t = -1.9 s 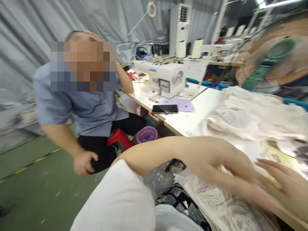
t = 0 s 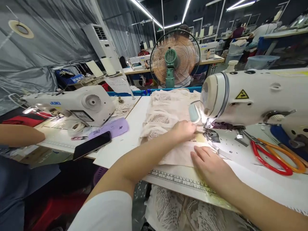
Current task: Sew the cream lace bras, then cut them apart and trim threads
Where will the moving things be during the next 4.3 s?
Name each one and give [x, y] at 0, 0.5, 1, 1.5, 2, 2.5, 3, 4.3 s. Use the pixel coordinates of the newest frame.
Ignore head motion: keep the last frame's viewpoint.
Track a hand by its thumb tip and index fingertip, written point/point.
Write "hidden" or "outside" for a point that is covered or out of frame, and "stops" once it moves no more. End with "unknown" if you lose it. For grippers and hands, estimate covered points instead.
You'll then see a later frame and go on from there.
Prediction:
cream lace bra: [166, 133] [171, 129] [164, 130] [169, 125] [169, 126] [172, 123] [173, 121] [169, 117]
left hand: [195, 135]/[194, 132] [198, 137]/[198, 137] [206, 152]/[202, 142] [210, 147]/[203, 140] [209, 146]/[204, 139] [207, 149]/[203, 150] [200, 143]/[204, 143] [165, 132]/[164, 123]
right hand: [200, 161]/[191, 154] [195, 159]/[187, 154] [209, 166]/[203, 159] [211, 164]/[205, 157] [213, 165]/[207, 160] [211, 161]/[205, 151] [206, 162]/[204, 150] [204, 167]/[201, 157]

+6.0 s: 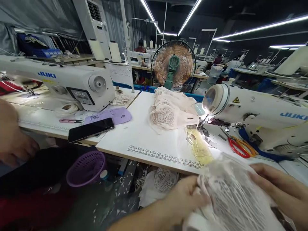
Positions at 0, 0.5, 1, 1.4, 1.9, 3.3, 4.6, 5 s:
cream lace bra: [233, 198] [167, 132] [164, 131] [164, 130] [165, 129] [164, 127] [167, 125] [170, 130]
left hand: [213, 200]/[211, 186] [151, 120]/[153, 114] [197, 143]/[197, 137] [201, 139]/[198, 132] [201, 137]/[197, 133] [198, 137]/[198, 136] [192, 128]/[191, 129] [167, 134]/[172, 127]
right hand: [244, 170]/[235, 170] [193, 135]/[192, 134] [204, 143]/[199, 143] [208, 146]/[202, 144] [209, 146]/[202, 145] [207, 148]/[200, 148] [207, 148]/[201, 149] [183, 174]/[179, 160]

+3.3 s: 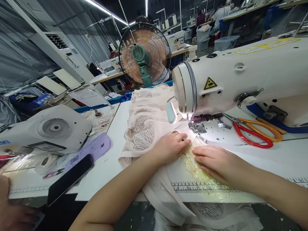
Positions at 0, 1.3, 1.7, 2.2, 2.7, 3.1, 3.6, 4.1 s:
cream lace bra: [148, 144] [153, 138] [150, 151] [161, 202] [155, 155] [154, 141] [150, 144] [149, 140]
left hand: [188, 147]/[190, 143] [180, 133]/[181, 132] [148, 158]/[152, 146] [137, 167]/[143, 159] [142, 135]/[145, 134] [185, 121]/[180, 124] [192, 150]/[192, 141] [194, 146]/[191, 135]
right hand: [202, 164]/[194, 164] [203, 165]/[196, 165] [175, 222]/[166, 199] [232, 230]/outside [190, 149]/[191, 151] [180, 161]/[175, 153] [184, 164]/[181, 159] [199, 164]/[193, 153]

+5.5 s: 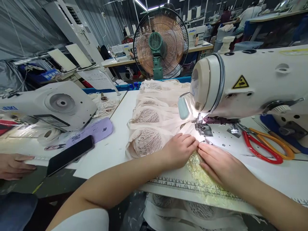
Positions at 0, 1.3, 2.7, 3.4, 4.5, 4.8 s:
cream lace bra: [152, 133] [149, 127] [155, 127] [155, 127] [152, 121] [152, 121]
cream lace bra: [185, 212] [185, 212] [181, 219] outside [169, 208] [170, 207]
left hand: [193, 152]/[198, 144] [180, 138]/[181, 139] outside/[174, 228] outside [137, 225]/[145, 218] [137, 225]/[143, 218]
right hand: [202, 162]/[195, 152] [202, 162]/[196, 155] [211, 207]/[208, 193] [225, 229]/[220, 222] [165, 130]/[178, 119] [165, 129]/[178, 119]

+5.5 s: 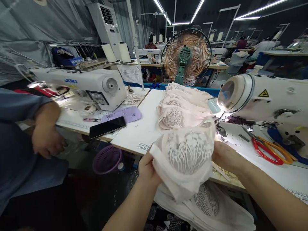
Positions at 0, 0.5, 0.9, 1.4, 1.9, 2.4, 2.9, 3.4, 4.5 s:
cream lace bra: [185, 156] [177, 132] [175, 131] [181, 128] [182, 124] [178, 126] [175, 124] [175, 124] [177, 123]
left hand: [159, 146]/[163, 138] [154, 130]/[152, 123] [154, 130]/[152, 123] [161, 126]/[159, 119] [208, 137]/[211, 133] [217, 140]/[213, 133] [216, 138]/[209, 134] [214, 135]/[215, 130] [208, 139]/[212, 139]
right hand: [208, 141]/[193, 150] [205, 138]/[206, 143] [219, 189]/[208, 169] [202, 153]/[197, 145] [205, 145]/[202, 139] [223, 153]/[216, 150] [225, 157]/[217, 151] [225, 160]/[215, 150] [224, 154]/[216, 153]

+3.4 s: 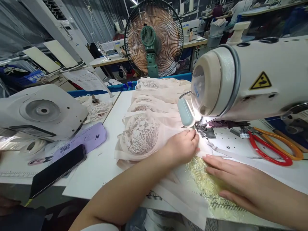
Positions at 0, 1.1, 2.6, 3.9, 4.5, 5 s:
cream lace bra: [149, 141] [150, 140] [154, 139] [153, 191] [154, 150] [154, 149]
left hand: [201, 148]/[201, 137] [192, 156]/[199, 152] [190, 139]/[189, 134] [135, 166]/[138, 165] [191, 134]/[190, 131] [191, 131]/[189, 126]
right hand: [219, 189]/[204, 173] [217, 184]/[206, 180] [210, 185]/[200, 182] [227, 201]/[243, 218] [190, 165]/[187, 157] [189, 155]/[185, 146]

